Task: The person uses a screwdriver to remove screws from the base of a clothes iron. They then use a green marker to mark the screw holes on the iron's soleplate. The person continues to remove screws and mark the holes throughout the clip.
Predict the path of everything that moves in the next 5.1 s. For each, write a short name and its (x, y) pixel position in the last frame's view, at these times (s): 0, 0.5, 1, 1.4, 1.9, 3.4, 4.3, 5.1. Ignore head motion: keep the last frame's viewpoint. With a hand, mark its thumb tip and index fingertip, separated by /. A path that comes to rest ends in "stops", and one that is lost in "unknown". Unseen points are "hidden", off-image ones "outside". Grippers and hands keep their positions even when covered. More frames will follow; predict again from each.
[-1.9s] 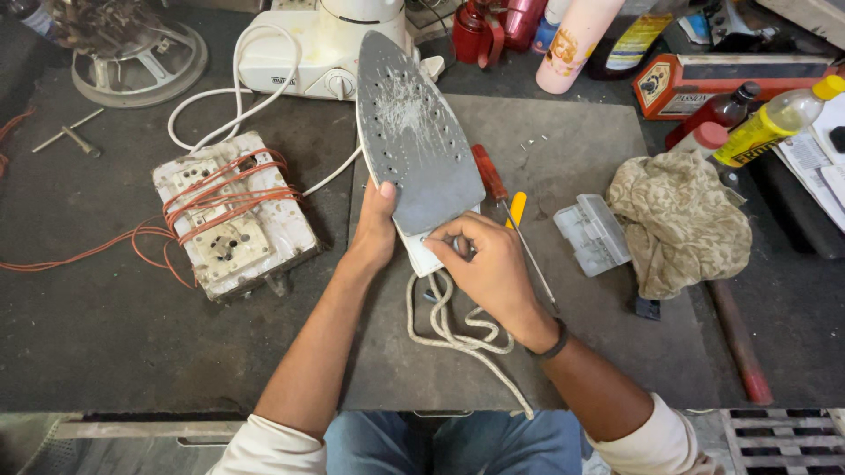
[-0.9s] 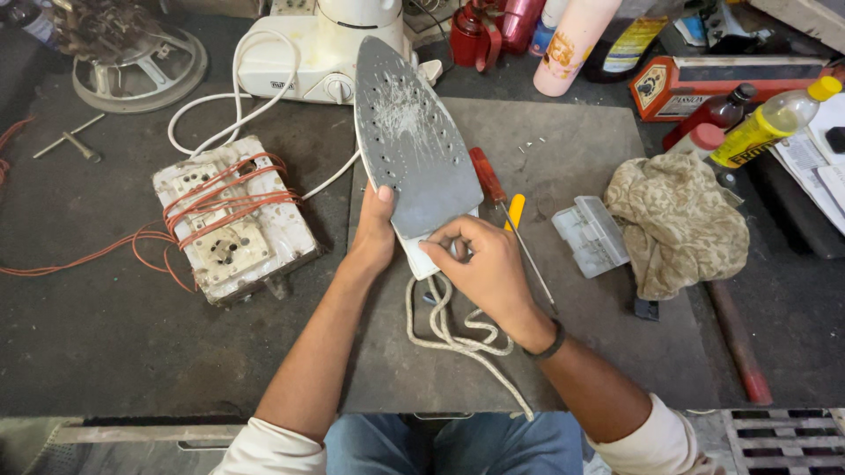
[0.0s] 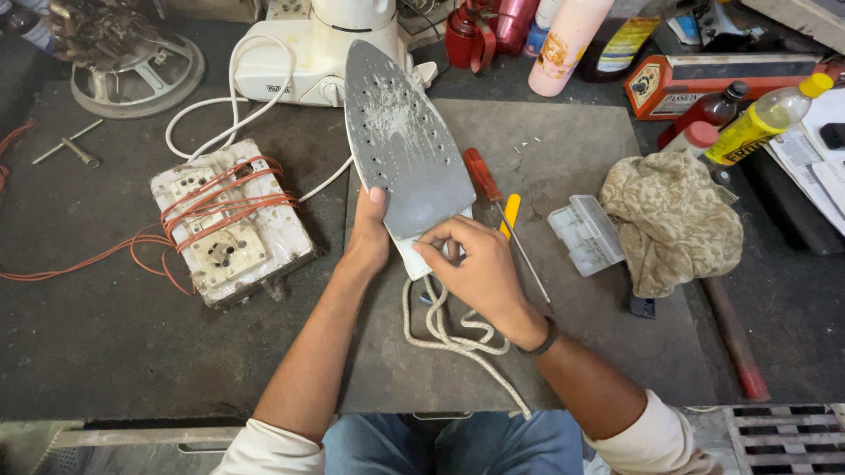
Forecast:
clothes iron with gray soleplate: (407, 157) (406, 159) (403, 158) (404, 159) (407, 160) (388, 153) (406, 152) (404, 150)
green-handled screwdriver: hidden hidden hidden hidden hidden (525, 157) (481, 239) (469, 247)
small metal screw: (415, 241) (417, 243) (418, 241) (417, 242) (421, 243) (395, 239) stops
left hand: (372, 193)/(390, 162) (373, 195)/(391, 163) (371, 192)/(391, 167) (372, 192)/(389, 161) (377, 197)/(390, 159) (342, 180)/(394, 156) (361, 191)/(410, 172) (361, 188)/(410, 169)
right hand: (418, 248)/(427, 240) (421, 248)/(434, 242) (424, 247)/(431, 241) (422, 252)/(426, 242) (427, 251)/(433, 242) (518, 165)/(530, 157) (480, 243)/(485, 221) (460, 254)/(472, 234)

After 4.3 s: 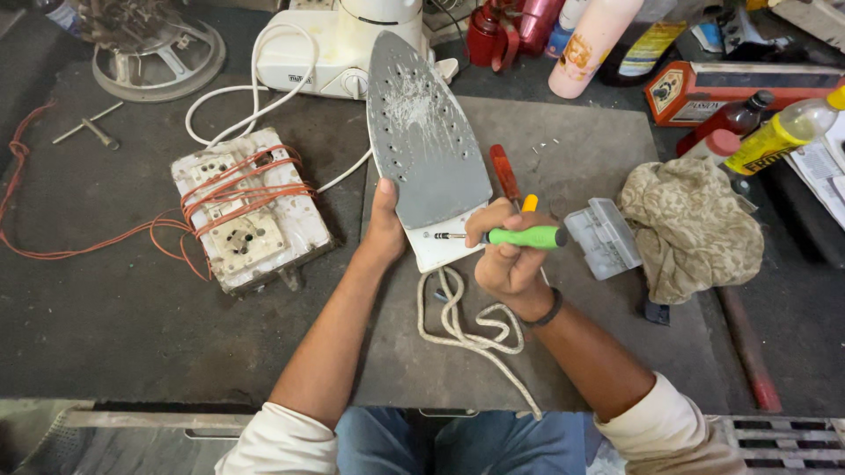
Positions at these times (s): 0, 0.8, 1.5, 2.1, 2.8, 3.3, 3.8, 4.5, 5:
green-handled screwdriver: (504, 237) (491, 245) (479, 247) (469, 241) (459, 256) (469, 250) (463, 263) (468, 260) (477, 253)
right hand: (504, 242)/(510, 220) (482, 252)/(495, 232) (440, 264)/(477, 234) (468, 257)/(464, 215) (446, 265)/(456, 240) (446, 264)/(472, 222) (474, 270)/(458, 258) (455, 289)/(484, 255) (497, 290)/(481, 268)

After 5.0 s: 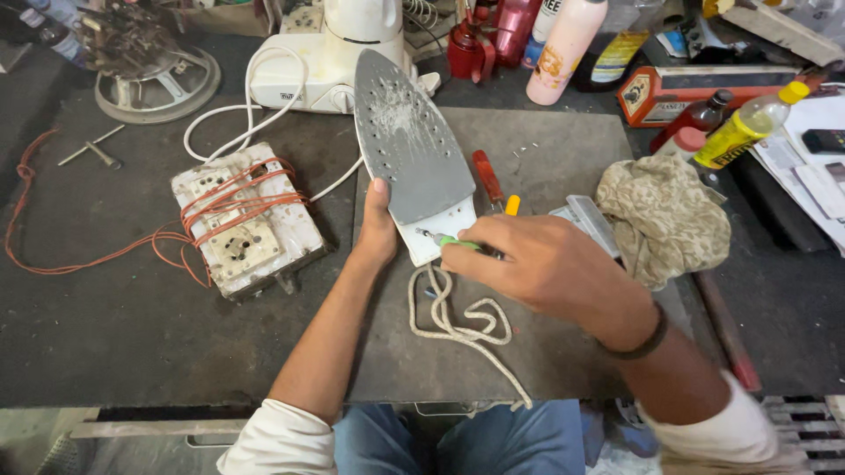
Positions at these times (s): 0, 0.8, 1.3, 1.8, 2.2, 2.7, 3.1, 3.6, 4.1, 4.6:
green-handled screwdriver: (456, 243) (476, 266) (462, 268) (463, 266) (469, 271) (465, 268) (471, 269) (469, 265) (472, 266) (466, 273)
small metal screw: (419, 231) (426, 240) (429, 250) stops
left hand: (374, 184)/(416, 166) (381, 184)/(408, 163) (385, 196)/(418, 168) (384, 197)/(416, 168) (387, 195)/(423, 172) stops
right hand: (476, 276)/(459, 255) (480, 285)/(506, 280) (499, 291)/(505, 284) (484, 296)/(490, 274) (500, 293)/(509, 285) (490, 286)/(488, 280) (478, 289)/(504, 291) (509, 280)/(513, 274) (469, 285)/(500, 290) (498, 305)/(501, 294)

